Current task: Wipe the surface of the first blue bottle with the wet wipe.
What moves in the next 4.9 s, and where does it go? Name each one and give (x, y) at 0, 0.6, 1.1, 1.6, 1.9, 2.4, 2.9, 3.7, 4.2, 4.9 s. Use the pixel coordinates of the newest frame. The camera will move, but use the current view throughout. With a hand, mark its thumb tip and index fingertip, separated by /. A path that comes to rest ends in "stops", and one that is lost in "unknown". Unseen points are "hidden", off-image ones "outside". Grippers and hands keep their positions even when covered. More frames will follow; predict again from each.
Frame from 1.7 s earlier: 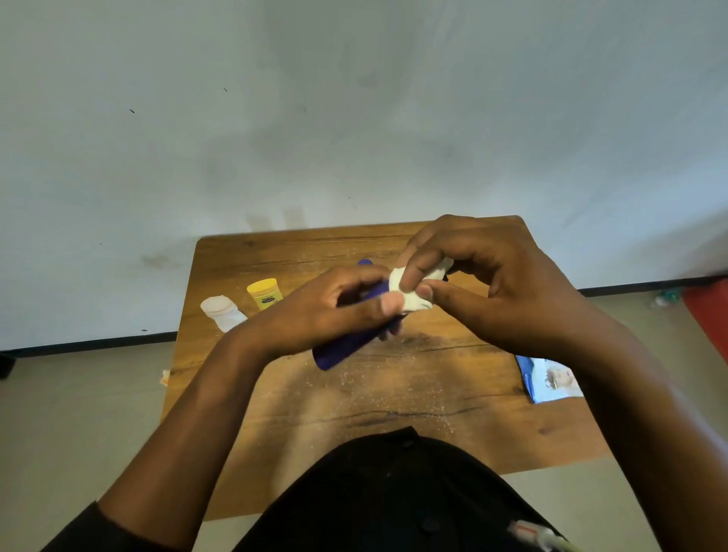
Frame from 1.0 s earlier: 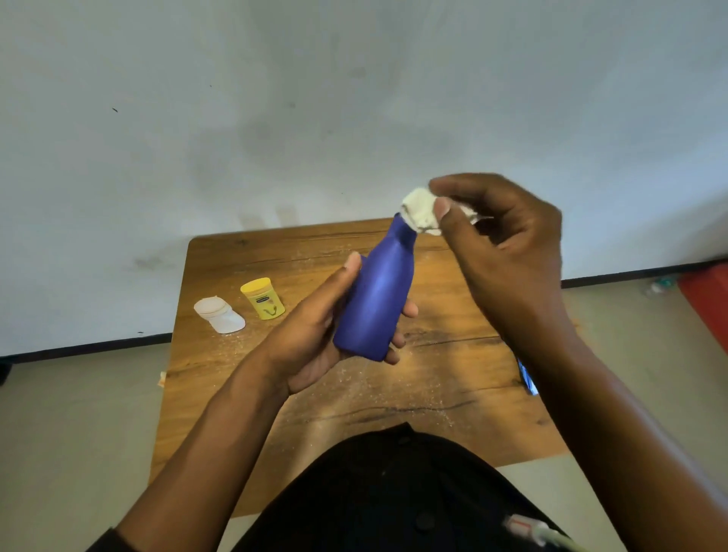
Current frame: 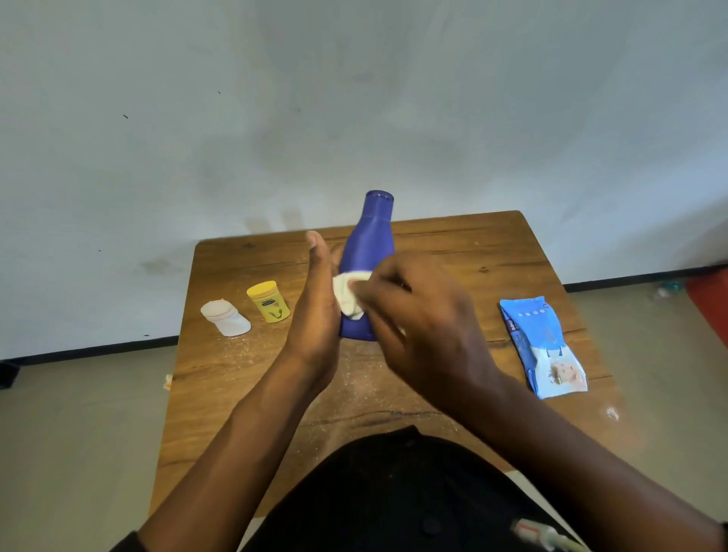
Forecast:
blue plastic bottle: (367, 257) (373, 288) (373, 298) (367, 280) (361, 280) (364, 318) (305, 287) (300, 288) (369, 284) (366, 299)
white wet wipe: (350, 293) (375, 248) (384, 251) (381, 272) (359, 282) (380, 275) (329, 334) (345, 295) (403, 217) (369, 266)
left hand: (315, 235)/(382, 238) (361, 250)/(401, 279) (380, 259)/(416, 296) (340, 249)/(396, 250) (340, 258)/(366, 250) (369, 253)/(404, 281) (291, 231)/(325, 258) (281, 256)/(307, 265) (405, 278)/(399, 265) (393, 291)/(390, 275)
right hand: (374, 292)/(373, 287) (407, 252)/(399, 237) (407, 256)/(403, 242) (410, 280)/(400, 268) (386, 292)/(374, 271) (398, 275)/(388, 268) (352, 333)/(337, 322) (370, 303)/(361, 290) (428, 223)/(419, 203) (395, 274)/(385, 261)

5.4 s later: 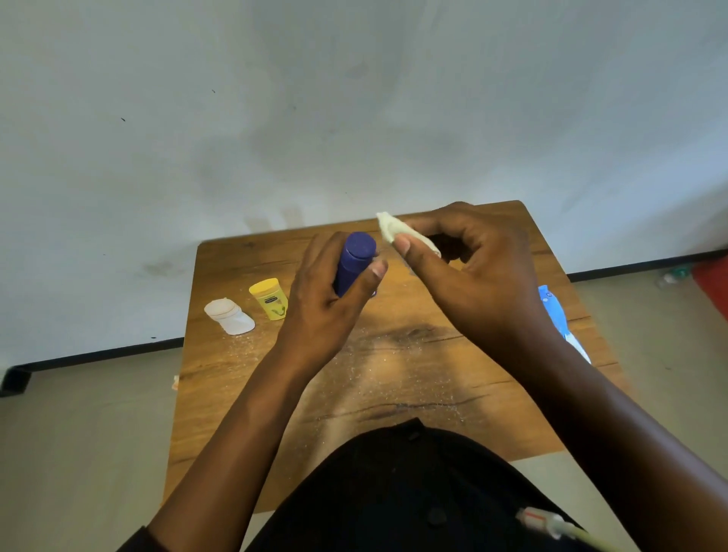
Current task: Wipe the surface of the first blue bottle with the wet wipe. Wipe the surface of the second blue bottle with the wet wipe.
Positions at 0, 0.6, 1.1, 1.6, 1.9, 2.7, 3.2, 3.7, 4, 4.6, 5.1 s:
blue plastic bottle: (354, 267) (336, 305) (334, 302) (325, 298) (323, 296) (329, 295) (335, 304) (335, 304) (335, 304) hidden hidden
blue plastic bottle with printed label: (371, 270) (371, 270) (371, 270) (371, 270) (371, 270) (371, 270) (371, 270) (389, 271) (408, 267) (390, 294) (395, 309)
white wet wipe: (402, 232) (406, 282) (406, 307) (403, 311) (405, 311) (409, 310) (424, 307) (442, 301) (444, 291) (380, 285) (375, 281)
left hand: (378, 258)/(373, 250) (337, 306)/(328, 282) (317, 299)/(324, 277) (306, 294)/(325, 277) (306, 292)/(323, 276) (333, 298)/(330, 265) (363, 273)/(371, 250) (372, 271)/(377, 256) (378, 260)/(386, 234) (353, 227)/(369, 220) (357, 222)/(386, 225)
right hand: (403, 236)/(397, 226) (410, 286)/(405, 278) (414, 303)/(410, 287) (409, 307)/(407, 289) (410, 307)/(409, 289) (417, 307)/(413, 291) (433, 304)/(430, 289) (450, 299)/(449, 283) (452, 290)/(450, 275) (392, 297)/(393, 273) (397, 282)/(395, 264)

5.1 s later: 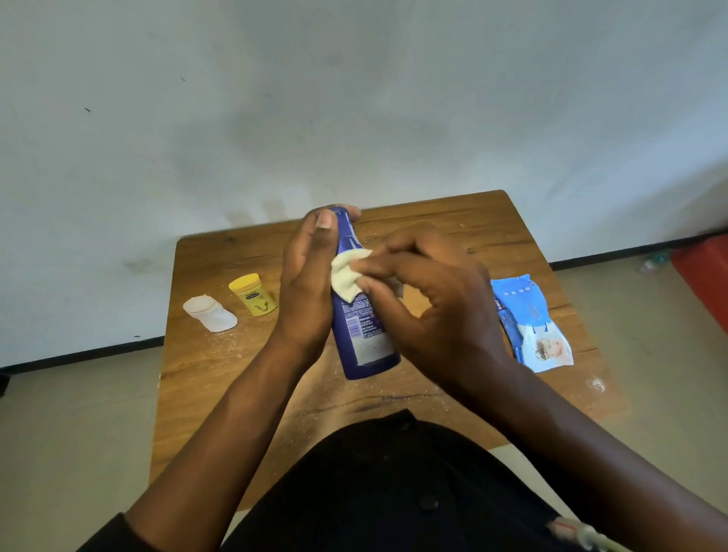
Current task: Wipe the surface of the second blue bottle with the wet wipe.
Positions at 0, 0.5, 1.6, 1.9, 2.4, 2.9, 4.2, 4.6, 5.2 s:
blue plastic bottle with printed label: (358, 303) (314, 267) (360, 295) (339, 280) (361, 294) (355, 298) (339, 283) (333, 284) (297, 240)
white wet wipe: (348, 274) (341, 311) (351, 216) (334, 252) (351, 200) (354, 208) (326, 245) (325, 247) (315, 280)
left hand: (328, 213)/(358, 217) (273, 190)/(302, 185) (343, 200)/(372, 202) (301, 184)/(344, 186) (348, 206)/(375, 201) (339, 206)/(377, 198) (310, 190)/(338, 198) (296, 187)/(335, 200) (246, 170)/(281, 178)
right hand: (370, 274)/(368, 257) (367, 311)/(361, 296) (375, 223)/(370, 199) (363, 254)/(364, 233) (377, 205)/(378, 184) (377, 221)/(374, 196) (351, 242)/(345, 223) (348, 243)/(348, 224) (315, 321)/(323, 261)

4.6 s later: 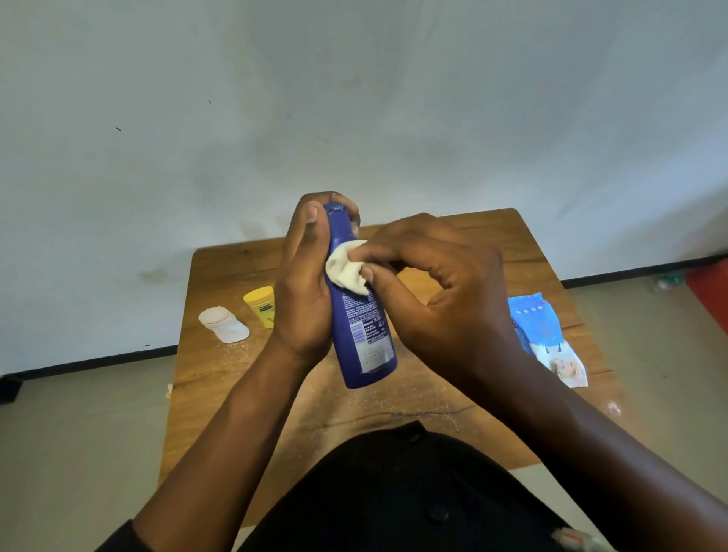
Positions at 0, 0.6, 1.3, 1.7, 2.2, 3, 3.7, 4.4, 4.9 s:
blue plastic bottle with printed label: (356, 303) (320, 259) (328, 234) (339, 235) (371, 255) (410, 208) (390, 270) (394, 260) (341, 228)
white wet wipe: (347, 266) (336, 298) (382, 252) (341, 295) (367, 207) (381, 211) (419, 198) (431, 205) (345, 296)
left hand: (321, 208)/(357, 221) (273, 191)/(303, 198) (292, 193)/(340, 189) (310, 202)/(357, 201) (340, 207)/(398, 223) (385, 229)/(407, 236) (355, 210)/(416, 245) (357, 206)/(412, 231) (294, 181)/(362, 199)
right hand: (369, 262)/(369, 244) (335, 338)/(343, 279) (377, 277)/(384, 242) (363, 306)/(353, 288) (395, 225)/(388, 210) (406, 233)/(404, 210) (439, 212)/(436, 196) (442, 223)/(439, 209) (370, 306)/(365, 291)

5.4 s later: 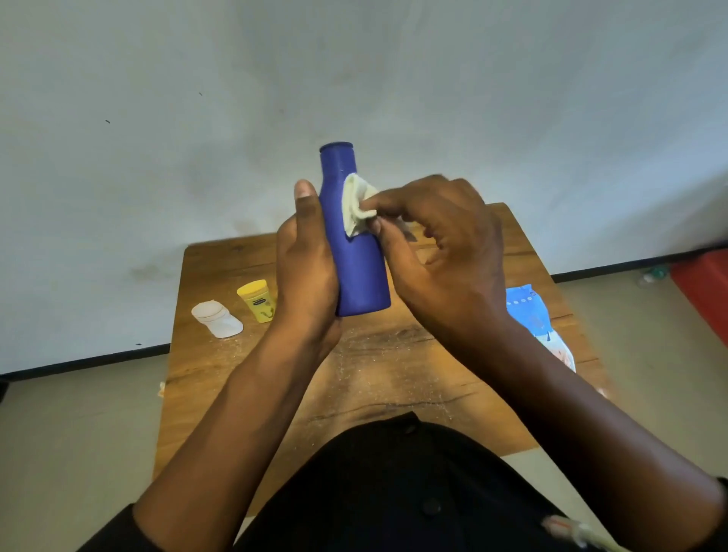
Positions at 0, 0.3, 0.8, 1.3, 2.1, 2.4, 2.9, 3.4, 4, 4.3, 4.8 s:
blue plastic bottle with printed label: (353, 233) (324, 223) (339, 245) (357, 248) (372, 238) (369, 258) (355, 249) (367, 247) (376, 265) (372, 252) (377, 259)
white wet wipe: (357, 204) (343, 276) (340, 238) (341, 242) (401, 170) (401, 206) (388, 234) (399, 208) (385, 221) (413, 201) (372, 239)
left hand: (304, 186)/(361, 213) (280, 182)/(343, 187) (301, 191)/(363, 216) (330, 196)/(392, 217) (416, 252)/(390, 224) (403, 266)/(388, 237) (385, 259)/(368, 229) (390, 255)/(373, 227) (401, 273)/(387, 231) (410, 263)/(382, 246) (405, 275)/(398, 244)
right hand: (387, 218)/(381, 206) (369, 285)/(363, 268) (368, 255)/(361, 236) (366, 256)/(361, 239) (429, 181)/(423, 169) (425, 214)/(419, 200) (406, 244)/(401, 233) (422, 219)/(419, 209) (408, 227)/(401, 215) (438, 213)/(436, 201) (397, 250)/(393, 238)

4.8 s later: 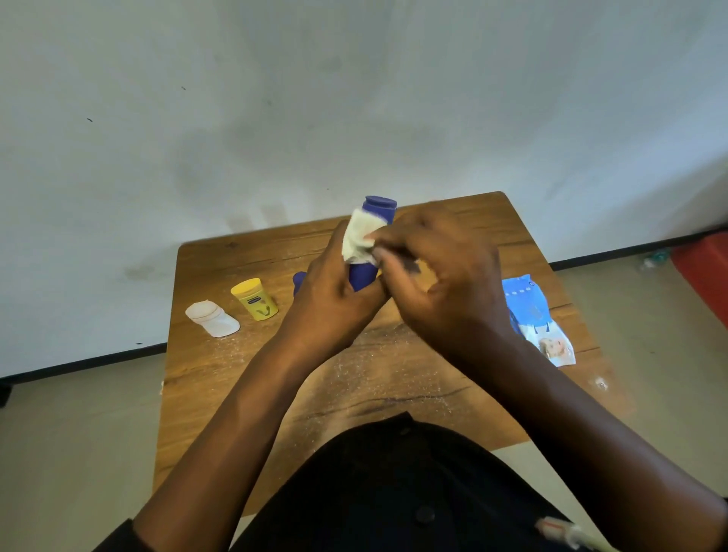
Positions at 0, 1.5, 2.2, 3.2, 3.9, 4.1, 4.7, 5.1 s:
blue plastic bottle with printed label: (367, 257) (320, 264) (306, 258) (367, 264) (391, 252) (356, 241) (377, 268) (322, 236)
white wet wipe: (362, 237) (350, 238) (321, 271) (357, 205) (384, 155) (358, 218) (373, 198) (358, 282)
left hand: (397, 273)/(389, 241) (295, 232)/(348, 241) (308, 244)/(352, 255) (321, 201)/(385, 223) (371, 210)/(393, 220) (341, 198)/(377, 212) (352, 226)/(413, 248) (288, 209)/(354, 205)
right hand: (388, 247)/(384, 235) (366, 262)/(365, 245) (348, 287)/(337, 275) (376, 222)/(378, 207) (415, 173)/(403, 157) (390, 229)/(380, 219) (395, 214)/(385, 202) (383, 292)/(375, 277)

